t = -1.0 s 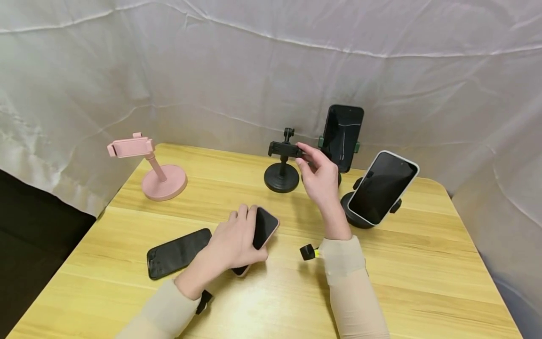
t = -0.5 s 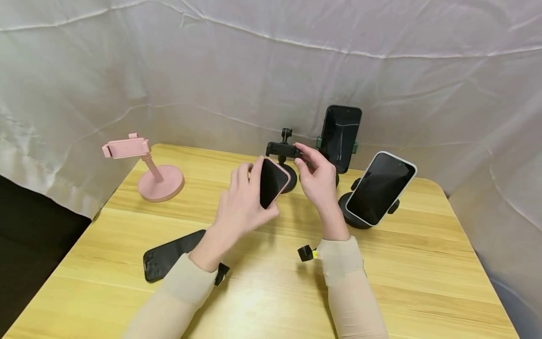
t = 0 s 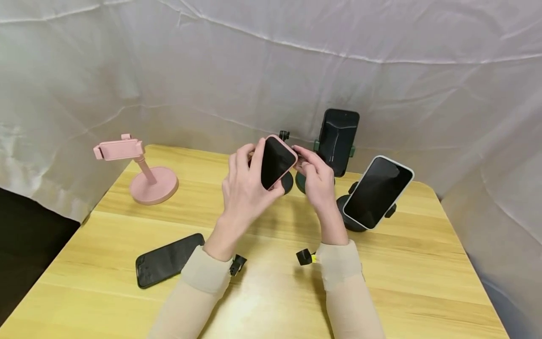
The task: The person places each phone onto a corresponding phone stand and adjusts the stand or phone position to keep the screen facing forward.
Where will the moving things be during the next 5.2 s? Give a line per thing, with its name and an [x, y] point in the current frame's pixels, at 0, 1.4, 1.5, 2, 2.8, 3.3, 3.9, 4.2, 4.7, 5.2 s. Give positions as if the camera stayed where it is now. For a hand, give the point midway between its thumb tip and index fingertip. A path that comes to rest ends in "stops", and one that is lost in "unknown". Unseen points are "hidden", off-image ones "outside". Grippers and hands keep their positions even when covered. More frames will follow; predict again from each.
phone in pink case: [271, 166] [284, 171] [283, 169] [285, 160] [273, 156] [265, 163] [269, 178] [268, 173] [268, 162] [271, 157]
left hand: [274, 161] [285, 167] [287, 167] [270, 156] [260, 156] [253, 161] [260, 173] [261, 171] [263, 161] [269, 167]
right hand: [302, 153] [296, 156] [299, 155] [311, 148] [304, 149] [293, 163] [282, 177] [285, 175] [285, 170] [287, 165]

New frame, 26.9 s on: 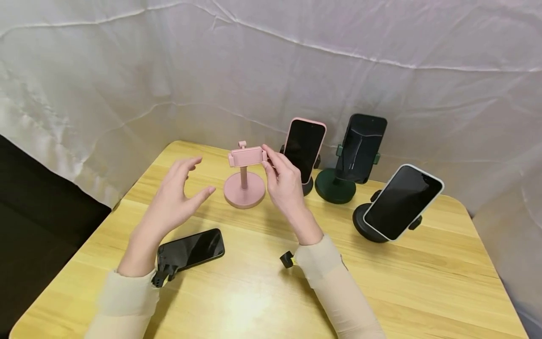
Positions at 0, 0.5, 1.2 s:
left hand: [210, 174] [212, 212] [210, 248]

